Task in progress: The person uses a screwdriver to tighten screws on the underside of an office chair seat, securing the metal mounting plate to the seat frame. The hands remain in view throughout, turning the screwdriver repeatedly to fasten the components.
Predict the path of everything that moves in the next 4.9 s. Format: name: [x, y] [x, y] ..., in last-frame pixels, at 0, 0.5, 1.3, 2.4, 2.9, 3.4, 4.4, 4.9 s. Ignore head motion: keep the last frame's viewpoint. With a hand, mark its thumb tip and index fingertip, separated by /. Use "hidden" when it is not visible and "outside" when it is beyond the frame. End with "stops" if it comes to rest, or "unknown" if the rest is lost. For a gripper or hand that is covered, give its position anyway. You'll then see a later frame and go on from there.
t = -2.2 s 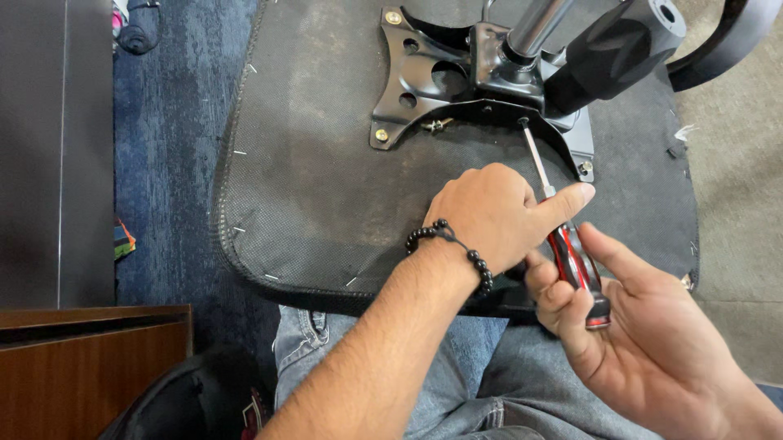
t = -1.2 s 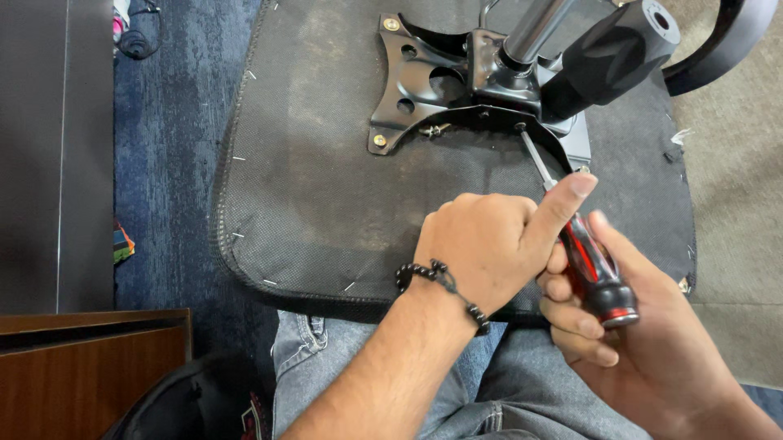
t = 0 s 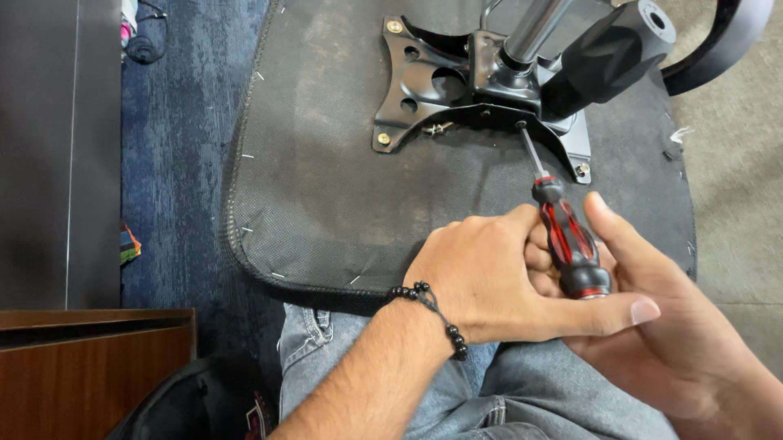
red and black screwdriver: [560, 220] [553, 233] [561, 253] [554, 241] [552, 241] [555, 236] [576, 216] [587, 220]
left hand: [620, 319]/[534, 258] [627, 332]/[523, 276] [614, 377]/[527, 286] [614, 356]/[527, 276] [610, 354]/[525, 274] [601, 347]/[519, 285] [633, 312]/[526, 282] [663, 315]/[544, 265]
right hand: [598, 209]/[544, 254] [582, 216]/[520, 255] [586, 241]/[546, 273] [577, 229]/[539, 252] [574, 237]/[537, 263] [585, 233]/[547, 262] [611, 207]/[568, 236] [605, 205]/[574, 239]

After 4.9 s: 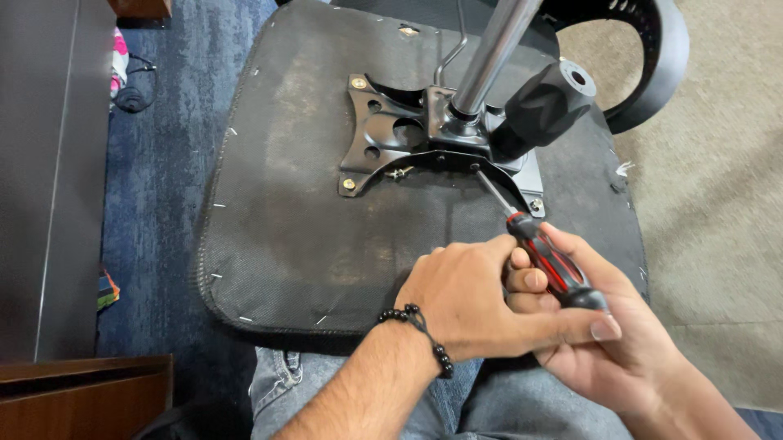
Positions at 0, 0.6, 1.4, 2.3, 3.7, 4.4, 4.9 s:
red and black screwdriver: [541, 249] [520, 249] [530, 250] [536, 253] [535, 264] [541, 267] [541, 259]
left hand: [604, 337]/[510, 292] [567, 312]/[513, 273] [568, 343]/[503, 276] [578, 353]/[509, 290] [591, 362]/[502, 295] [583, 366]/[499, 294] [584, 301]/[528, 291]
right hand: [558, 235]/[532, 267] [526, 214]/[500, 247] [546, 230]/[515, 255] [557, 221]/[523, 272] [560, 239]/[526, 283] [557, 232]/[527, 279] [563, 261]/[529, 272]

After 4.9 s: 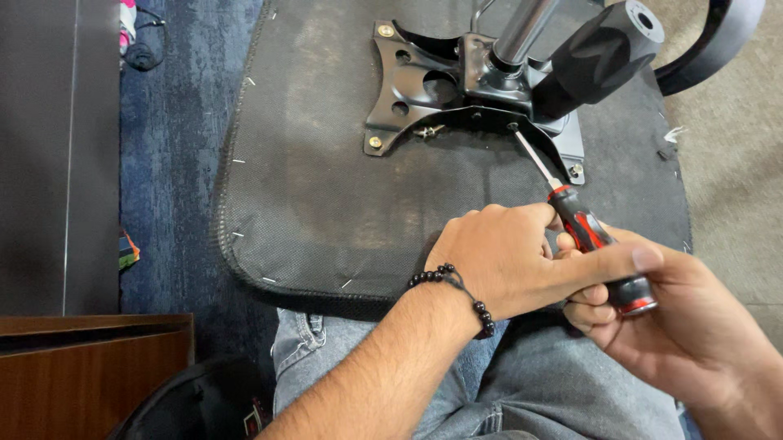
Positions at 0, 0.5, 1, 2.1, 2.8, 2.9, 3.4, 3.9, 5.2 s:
red and black screwdriver: [584, 227] [582, 229] [585, 232] [564, 237] [547, 248] [546, 248] [549, 250] [554, 245] [585, 234]
left hand: [642, 272]/[565, 262] [605, 200]/[566, 261] [583, 171]/[553, 234] [579, 174]/[538, 228] [574, 179]/[526, 224] [570, 183]/[525, 223] [569, 186]/[528, 222] [577, 178]/[525, 219] [593, 193]/[534, 218]
right hand: [606, 231]/[567, 242] [637, 190]/[579, 260] [610, 212]/[573, 253] [585, 220]/[548, 250] [558, 236]/[539, 285] [559, 237]/[543, 268] [557, 234]/[537, 269] [554, 244]/[540, 256] [599, 210]/[556, 235]

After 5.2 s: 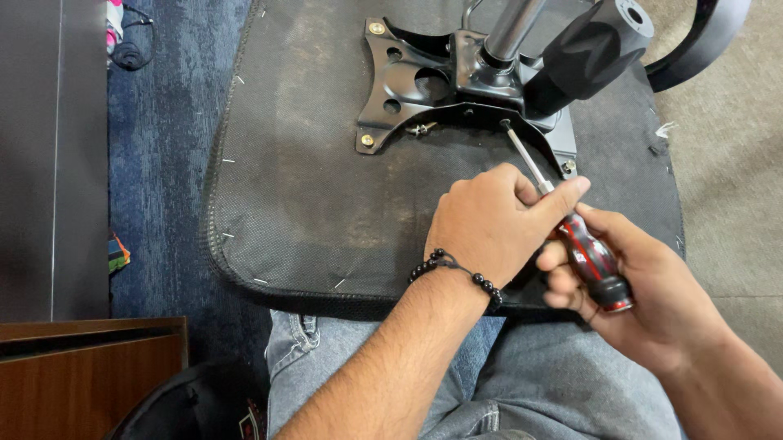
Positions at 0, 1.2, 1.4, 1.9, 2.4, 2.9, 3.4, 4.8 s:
left hand: [582, 191]/[525, 217] [578, 186]/[525, 236] [580, 184]/[530, 238] [578, 183]/[528, 242] [582, 183]/[535, 242] [582, 188]/[532, 246] [579, 193]/[523, 251] [574, 176]/[530, 228]
right hand: [589, 208]/[548, 233] [582, 228]/[557, 265] [589, 220]/[553, 257] [589, 218]/[558, 254] [594, 218]/[558, 255] [597, 221]/[564, 259] [593, 221]/[569, 260] [588, 221]/[553, 254]

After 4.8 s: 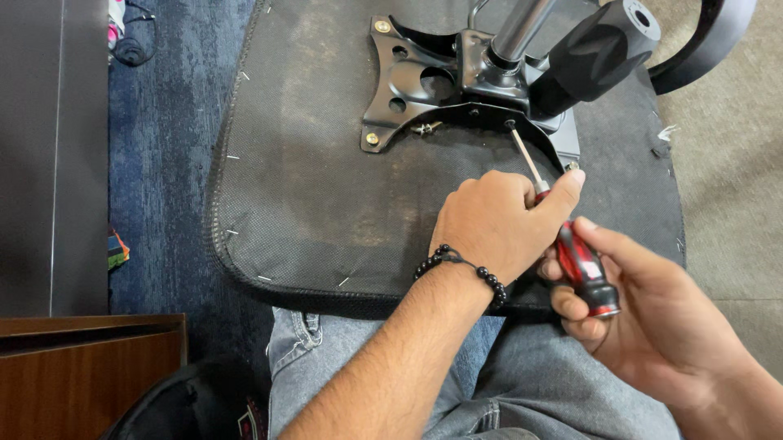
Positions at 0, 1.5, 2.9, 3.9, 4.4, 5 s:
left hand: [579, 178]/[533, 229] [577, 176]/[530, 235] [583, 181]/[537, 246] [584, 187]/[530, 245] [583, 189]/[528, 241] [581, 195]/[533, 235]
right hand: [591, 223]/[556, 255] [591, 232]/[549, 259] [602, 218]/[562, 256] [591, 221]/[558, 257] [585, 228]/[568, 259] [580, 237]/[567, 263]

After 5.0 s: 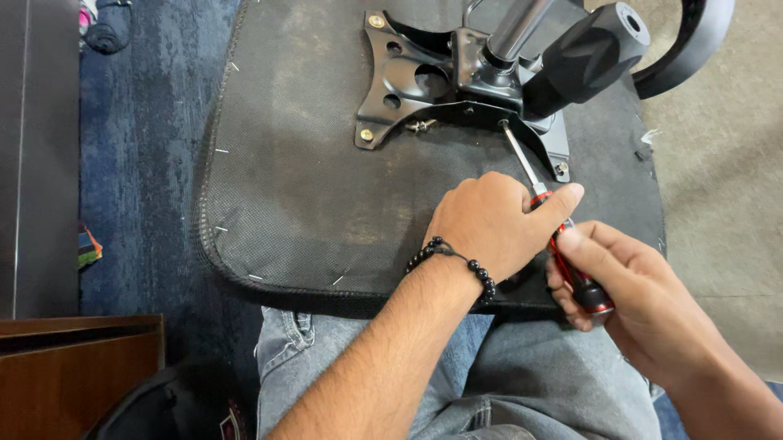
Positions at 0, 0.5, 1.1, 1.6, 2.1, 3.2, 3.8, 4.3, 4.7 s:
red and black screwdriver: [562, 238] [555, 243] [548, 240] [545, 235] [549, 242] [536, 240] [521, 257] [528, 235] [532, 233]
left hand: [576, 194]/[527, 234] [564, 200]/[521, 251] [553, 191]/[516, 230] [547, 185]/[515, 227] [548, 189]/[520, 221] [536, 167]/[510, 196] [524, 178]/[502, 206] [527, 165]/[505, 195] [536, 177]/[516, 218]
right hand: [573, 236]/[559, 261] [574, 238]/[543, 272] [567, 256]/[543, 244] [539, 254]/[551, 251] [531, 254]/[556, 247] [553, 219]/[517, 251] [530, 232]/[514, 252] [538, 223]/[521, 226] [542, 224]/[514, 237]

